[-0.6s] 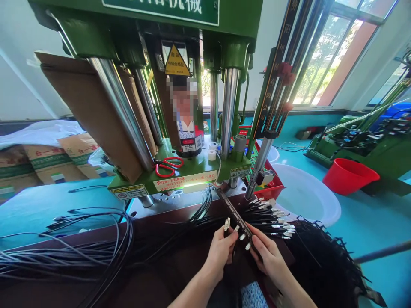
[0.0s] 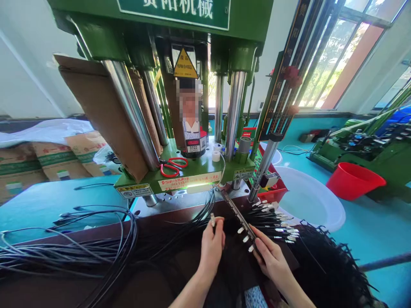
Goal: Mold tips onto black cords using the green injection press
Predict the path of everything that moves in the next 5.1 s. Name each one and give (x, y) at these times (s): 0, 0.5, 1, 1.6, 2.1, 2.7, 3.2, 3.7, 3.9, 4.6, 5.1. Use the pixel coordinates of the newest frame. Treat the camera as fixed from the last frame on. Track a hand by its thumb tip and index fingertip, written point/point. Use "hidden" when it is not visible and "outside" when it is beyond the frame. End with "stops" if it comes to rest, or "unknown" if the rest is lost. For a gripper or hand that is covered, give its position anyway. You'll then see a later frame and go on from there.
dark metal connector fixture bar: (241, 220) (234, 221) (232, 225) (233, 230) (237, 219) (236, 221) (236, 221) (236, 221) (244, 228) (241, 227) (239, 229)
bunch of black cords with bare metal plugs: (216, 228) (225, 233) (223, 233) (221, 236) (211, 236) (219, 233) (227, 233) (217, 229) (214, 227) (224, 233) (223, 233)
left hand: (225, 220)/(226, 227) (235, 227)/(231, 237) (233, 228)/(230, 238) (229, 229)/(231, 239) (223, 233)/(222, 238) (234, 234)/(228, 236) (238, 232)/(234, 237) (228, 223)/(228, 229) (224, 221)/(224, 228) (233, 228)/(232, 237) (232, 229)/(231, 238)
right hand: (256, 239)/(249, 227) (254, 241)/(246, 228) (253, 244)/(244, 231) (255, 251)/(246, 234) (252, 232)/(247, 224) (237, 227)/(233, 229) (241, 231)/(243, 240) unknown

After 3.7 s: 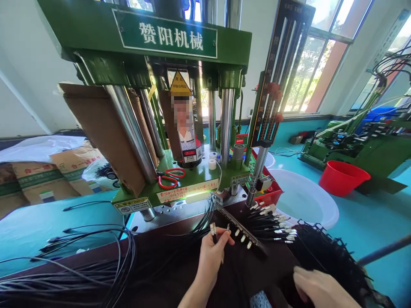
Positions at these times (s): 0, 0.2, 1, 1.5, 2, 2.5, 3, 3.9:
dark metal connector fixture bar: (241, 228) (243, 230) (240, 230) (239, 233) (239, 232) (237, 233) (231, 234) (257, 243)
bunch of black cords with bare metal plugs: (218, 237) (214, 235) (225, 240) (224, 240) (219, 239) (222, 240) (225, 246) (237, 270)
left hand: (228, 230)/(229, 236) (224, 228)/(224, 236) (233, 234)/(233, 244) (232, 235)/(232, 245) (226, 229)/(221, 238) (229, 230)/(224, 241) (223, 231)/(218, 245) (220, 253)/(217, 257)

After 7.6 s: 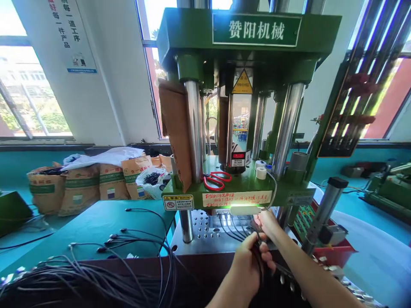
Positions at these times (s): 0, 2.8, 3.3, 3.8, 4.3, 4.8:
left hand: (254, 230)/(261, 233) (131, 238)/(132, 241) (120, 264)/(112, 265) outside outside outside

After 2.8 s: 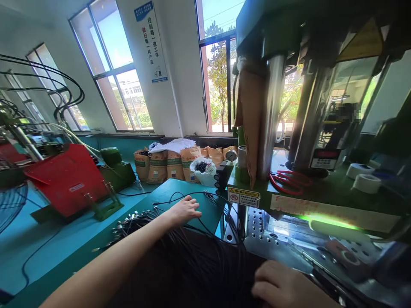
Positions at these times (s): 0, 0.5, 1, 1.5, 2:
left hand: (196, 216)/(197, 219) (190, 235)/(185, 233) (160, 263)/(152, 269) (153, 299)/(160, 293) (189, 294)/(191, 286)

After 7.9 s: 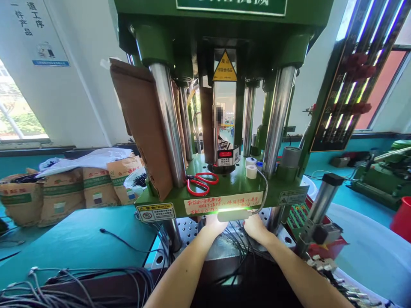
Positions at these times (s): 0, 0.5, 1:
right hand: (247, 221)/(239, 214) (241, 218)/(234, 219) (235, 217)/(228, 217)

